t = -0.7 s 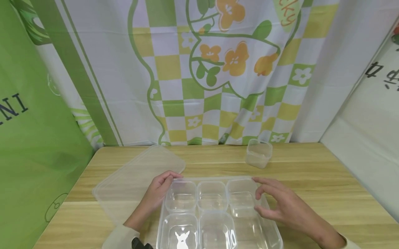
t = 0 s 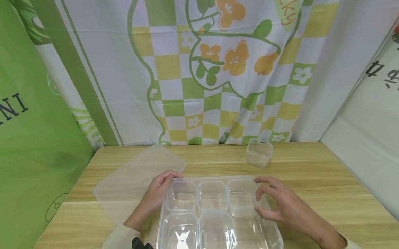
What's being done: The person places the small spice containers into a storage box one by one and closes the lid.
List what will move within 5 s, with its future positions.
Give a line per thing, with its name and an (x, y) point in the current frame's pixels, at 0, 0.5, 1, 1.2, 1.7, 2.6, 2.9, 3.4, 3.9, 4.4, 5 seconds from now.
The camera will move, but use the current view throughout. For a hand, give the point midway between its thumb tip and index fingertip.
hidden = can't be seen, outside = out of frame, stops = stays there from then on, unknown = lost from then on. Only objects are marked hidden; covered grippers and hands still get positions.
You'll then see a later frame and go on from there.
right hand: (258, 203) (260, 204) (260, 204) (260, 203) (259, 191) (268, 169) (270, 164) (272, 159) (272, 155) stops

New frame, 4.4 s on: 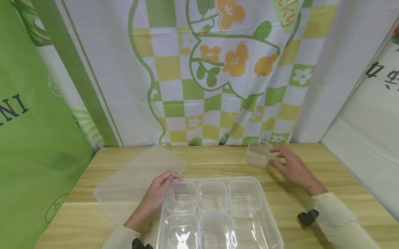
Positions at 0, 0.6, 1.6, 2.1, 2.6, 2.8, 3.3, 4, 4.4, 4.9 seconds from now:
small clear plastic container: (259, 154) (259, 155) (260, 155) (261, 155) (263, 153) (263, 152) (262, 151) (263, 154) (265, 158) (268, 170)
right hand: (271, 155) (270, 157) (270, 159) (272, 159) (274, 159) (275, 159) (275, 158) (278, 164) (282, 169) (288, 185)

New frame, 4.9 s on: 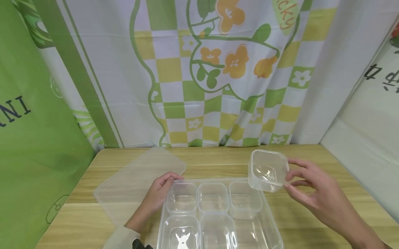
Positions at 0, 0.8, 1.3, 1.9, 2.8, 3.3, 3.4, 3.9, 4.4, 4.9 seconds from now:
small clear plastic container: (268, 171) (262, 196) (260, 210) (258, 221) (256, 227) (254, 230) stops
right hand: (288, 186) (283, 212) (280, 228) (279, 238) (277, 241) (274, 244) (274, 245) (274, 248) outside (271, 240)

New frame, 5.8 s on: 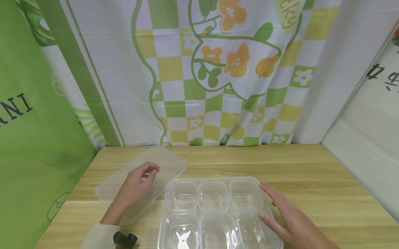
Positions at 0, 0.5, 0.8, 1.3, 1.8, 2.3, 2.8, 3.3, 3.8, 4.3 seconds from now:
translucent rectangular lid: (141, 185) (141, 185) (141, 185) (141, 186) (141, 186) (142, 185) (145, 182) (148, 177) (151, 172) (154, 167)
left hand: (161, 170) (130, 166) (122, 170) (115, 176) (115, 178) (115, 175) (116, 168) (120, 161) (119, 153) (121, 148)
right hand: (261, 198) (264, 194) (265, 191) stops

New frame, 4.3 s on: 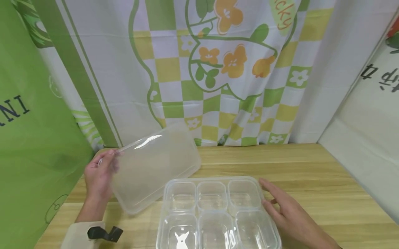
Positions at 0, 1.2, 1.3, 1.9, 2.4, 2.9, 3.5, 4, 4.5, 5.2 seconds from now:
translucent rectangular lid: (153, 167) (180, 143) (181, 141) (194, 146) (199, 147) (202, 155) (208, 155) (210, 160) (214, 184) (216, 197)
left hand: (119, 149) (144, 124) (144, 123) (151, 128) (153, 128) (150, 138) (167, 167) (168, 165) (169, 166) (171, 171)
right hand: (262, 189) (246, 155) (245, 154) (241, 153) (243, 161) (250, 160) (255, 157) (254, 159) (255, 157) (252, 162)

